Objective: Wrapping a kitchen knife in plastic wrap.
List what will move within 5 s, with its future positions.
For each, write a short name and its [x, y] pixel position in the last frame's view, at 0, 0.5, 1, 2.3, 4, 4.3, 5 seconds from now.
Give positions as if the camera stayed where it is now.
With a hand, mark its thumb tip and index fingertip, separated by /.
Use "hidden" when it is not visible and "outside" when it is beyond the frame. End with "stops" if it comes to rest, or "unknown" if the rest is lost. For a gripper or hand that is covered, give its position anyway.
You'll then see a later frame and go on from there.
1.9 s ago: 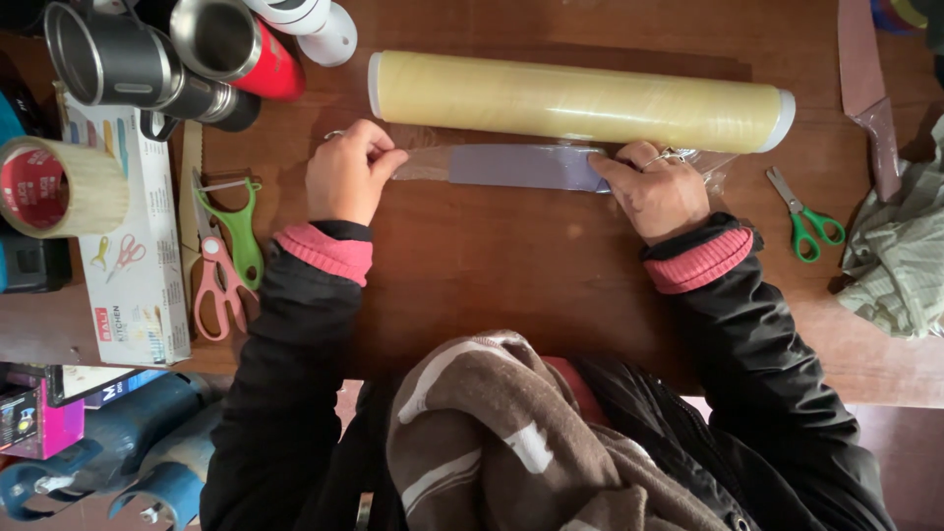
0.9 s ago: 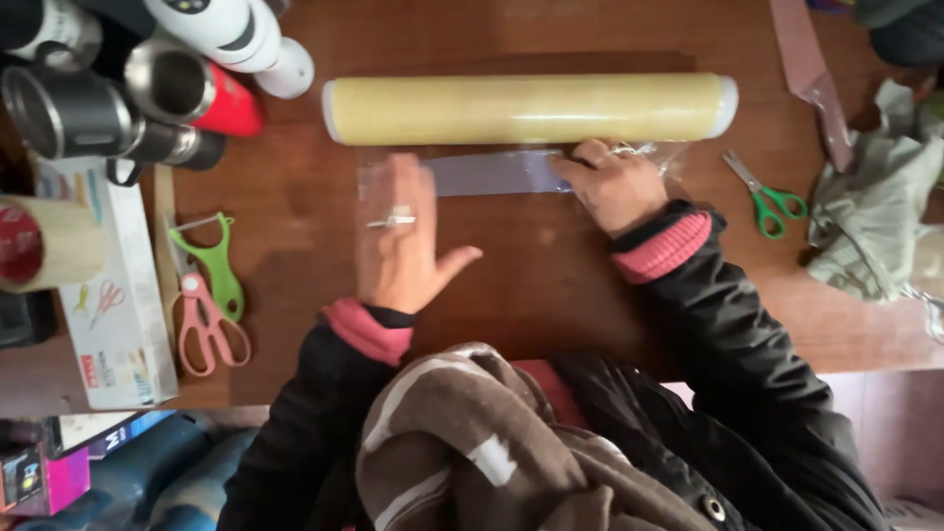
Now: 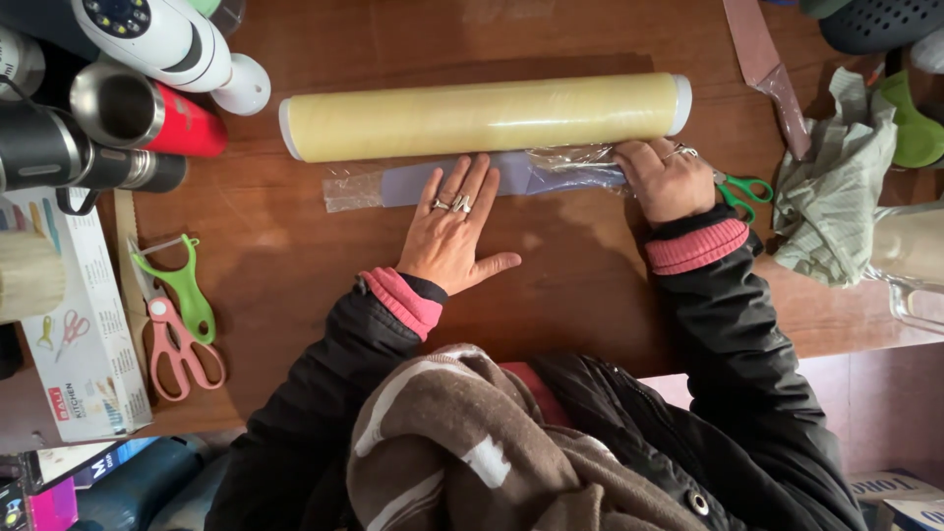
roll of plastic wrap: [484, 117] [484, 117] [484, 117] [478, 124] [479, 88] [479, 64] [479, 64]
right hand: [618, 156]/[623, 147] [652, 154]/[674, 149] [635, 164]/[645, 166] [537, 166]/[517, 130] [530, 86]/[563, 17] [539, 14]/outside [533, 25]/[555, 18]

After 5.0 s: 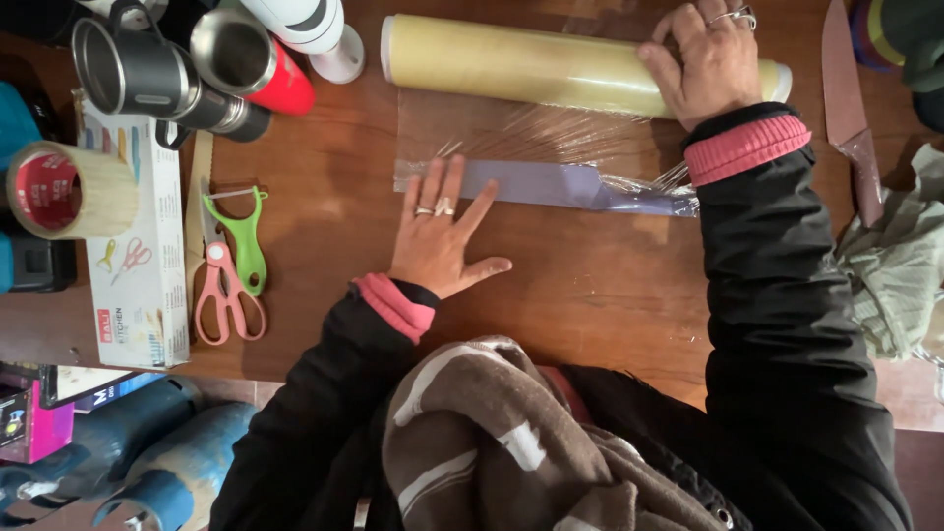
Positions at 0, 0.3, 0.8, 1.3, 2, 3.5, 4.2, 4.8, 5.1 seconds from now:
roll of plastic wrap: [584, 69] [579, 70] [577, 69] [577, 88] [578, 87] [572, 94] stops
lavender-blue kitchen knife: [574, 186] [574, 186] [570, 181] [574, 201] [578, 208] stops
small green-handled scissors: hidden hidden hidden hidden hidden [774, 205] [764, 188] [757, 207] [753, 214]
left hand: [511, 262]/[491, 180] [509, 261]/[489, 181] [559, 258]/[551, 167] [556, 285]/[551, 190] [540, 207]/[570, 118] [535, 207]/[568, 113] [535, 209]/[567, 118] stops
right hand: [642, 44]/[665, 42] [632, 81]/[666, 27] [626, 115]/[661, 39] [632, 136]/[659, 58] [641, 135]/[660, 56] [752, 244]/[778, 208] [772, 217]/[756, 187] [770, 234]/[751, 212] [767, 243]/[746, 222]

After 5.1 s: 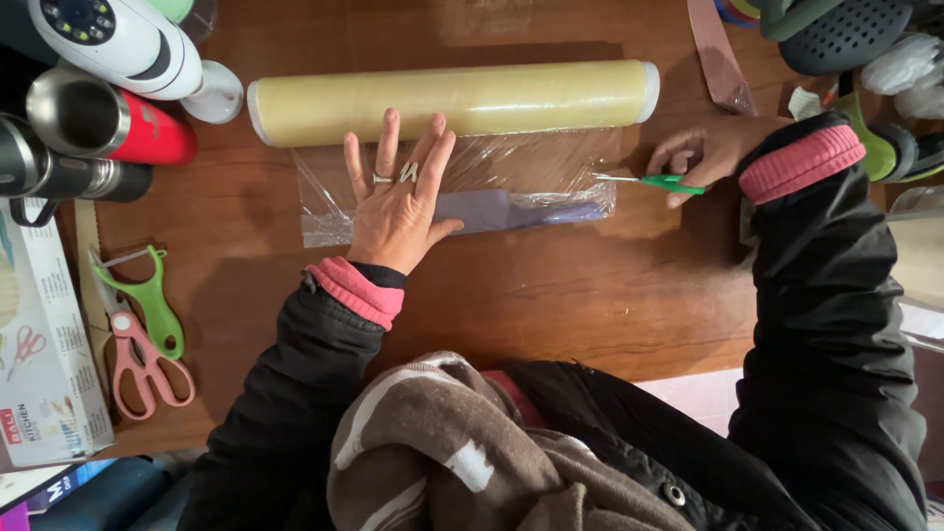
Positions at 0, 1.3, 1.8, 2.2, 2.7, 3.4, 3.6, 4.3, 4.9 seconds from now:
small green-handled scissors: [655, 181] [647, 180] [639, 180] [632, 183] [619, 186] [598, 186] [591, 186] [559, 183] [537, 183]
left hand: [453, 221]/[450, 133] [456, 223]/[450, 133] [459, 226]/[450, 136] [462, 229]/[450, 135] [464, 230]/[451, 138] [469, 231]/[441, 138] [471, 232]/[441, 138] [478, 226]/[442, 134] [484, 223]/[447, 135]
right hand: [676, 204]/[656, 187] [667, 202]/[648, 180] [661, 200]/[645, 181] [654, 201]/[637, 185] [641, 202]/[618, 189] [620, 194]/[600, 182] [615, 195]/[595, 183] [579, 199]/[563, 187] [559, 194]/[545, 187]

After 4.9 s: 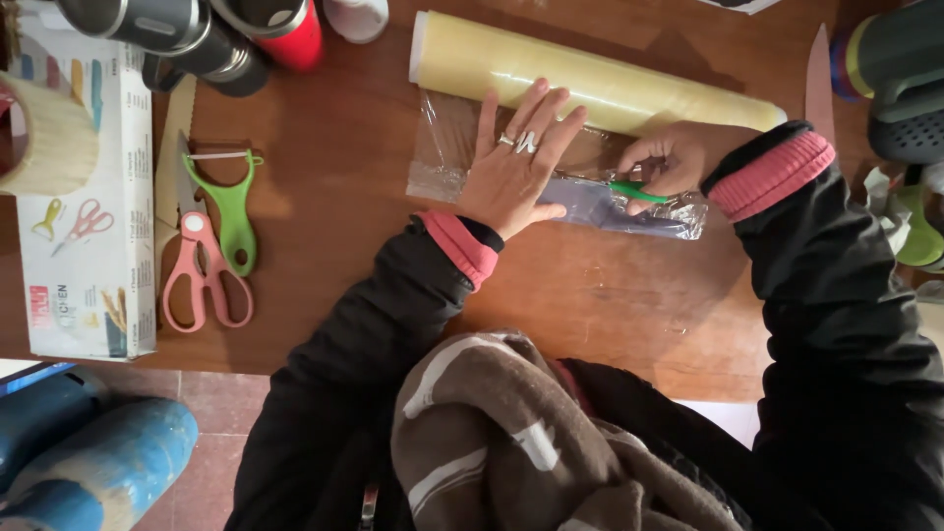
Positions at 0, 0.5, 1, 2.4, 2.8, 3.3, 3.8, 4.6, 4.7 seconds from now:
small green-handled scissors: [621, 189] [576, 181] [554, 190] [460, 200] [448, 200] [425, 205] [427, 193] [419, 192] [435, 190]
left hand: [558, 210]/[578, 111] [562, 204]/[585, 105] [531, 199]/[564, 100] [501, 203]/[523, 113] [502, 205]/[522, 112] [484, 201]/[519, 100] [481, 198]/[522, 97] [480, 197]/[517, 80] [489, 198]/[516, 74]
right hand: [641, 205]/[625, 195] [600, 201]/[595, 183] [585, 203]/[576, 184] [598, 198]/[574, 172] [593, 192]/[559, 164] [579, 196]/[551, 168] [551, 194]/[523, 165] [511, 176]/[493, 158] [518, 176]/[501, 158]

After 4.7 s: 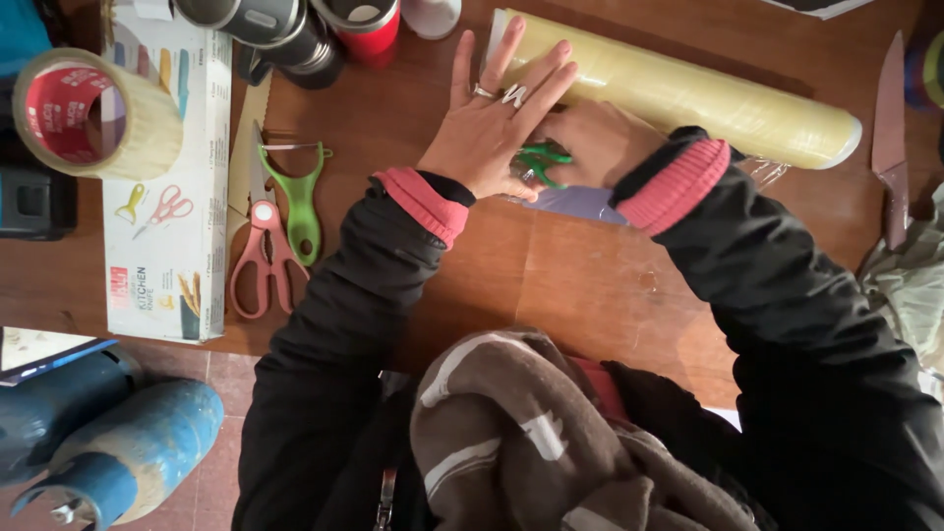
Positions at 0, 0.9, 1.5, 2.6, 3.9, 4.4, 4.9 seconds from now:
roll of plastic wrap: [673, 91] [685, 60] [688, 55] [693, 18] outside [676, 20] [672, 32]
small green-handled scissors: [534, 161] [783, 253] [769, 285] stops
left hand: [531, 192]/[573, 68] [525, 159]/[569, 13] [544, 39]/outside outside [583, 25]/outside [544, 81]/outside [523, 58]/outside
right hand: [562, 173]/[545, 154] [747, 278]/[771, 271] [762, 214]/[789, 193] [764, 199]/[803, 167] [690, 233]/[740, 180] [660, 191]/[718, 125] [781, 119]/[870, 91]

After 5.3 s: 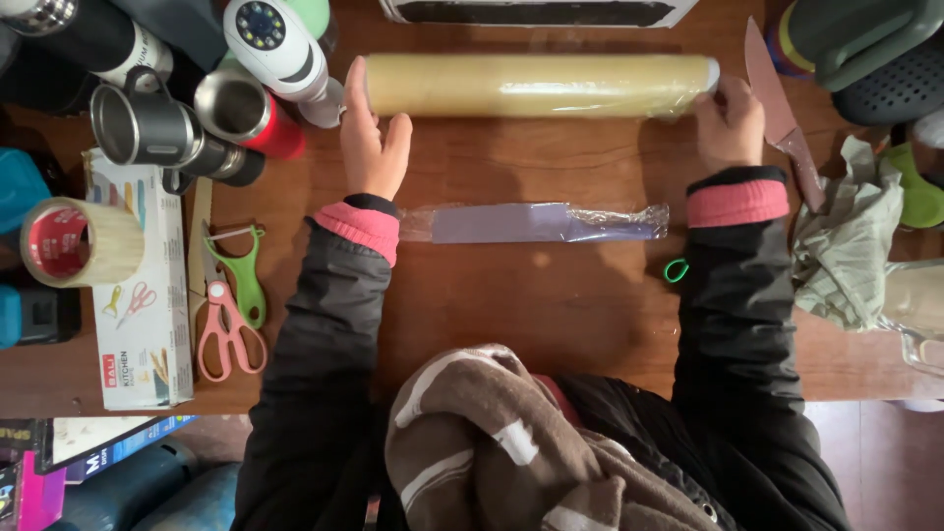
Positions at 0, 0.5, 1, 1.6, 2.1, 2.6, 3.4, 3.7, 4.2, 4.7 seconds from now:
roll of plastic wrap: [538, 86] [537, 78] [536, 66] [538, 54] [529, 48] [530, 46] [522, 54] stops
white security camera: [282, 55] [282, 55] [282, 55] [295, 54] [335, 61] [336, 55] [335, 90] stops
left hand: [398, 122]/[363, 64] [392, 133]/[350, 79] [392, 142]/[376, 93] [302, 37]/outside [343, 46]/outside [354, 58]/outside [522, 257]/[521, 232] [523, 267]/[517, 234] [531, 271]/[526, 237] [532, 273]/[524, 236]
right hand: [705, 100]/[710, 85] [716, 90]/[716, 70] [710, 84]/[713, 54] [680, 88]/[705, 34] [664, 74]/[698, 23] [660, 71]/[715, 11] [566, 228]/[566, 188] [533, 223]/[536, 164] [516, 210]/[520, 153] [516, 210]/[505, 168]

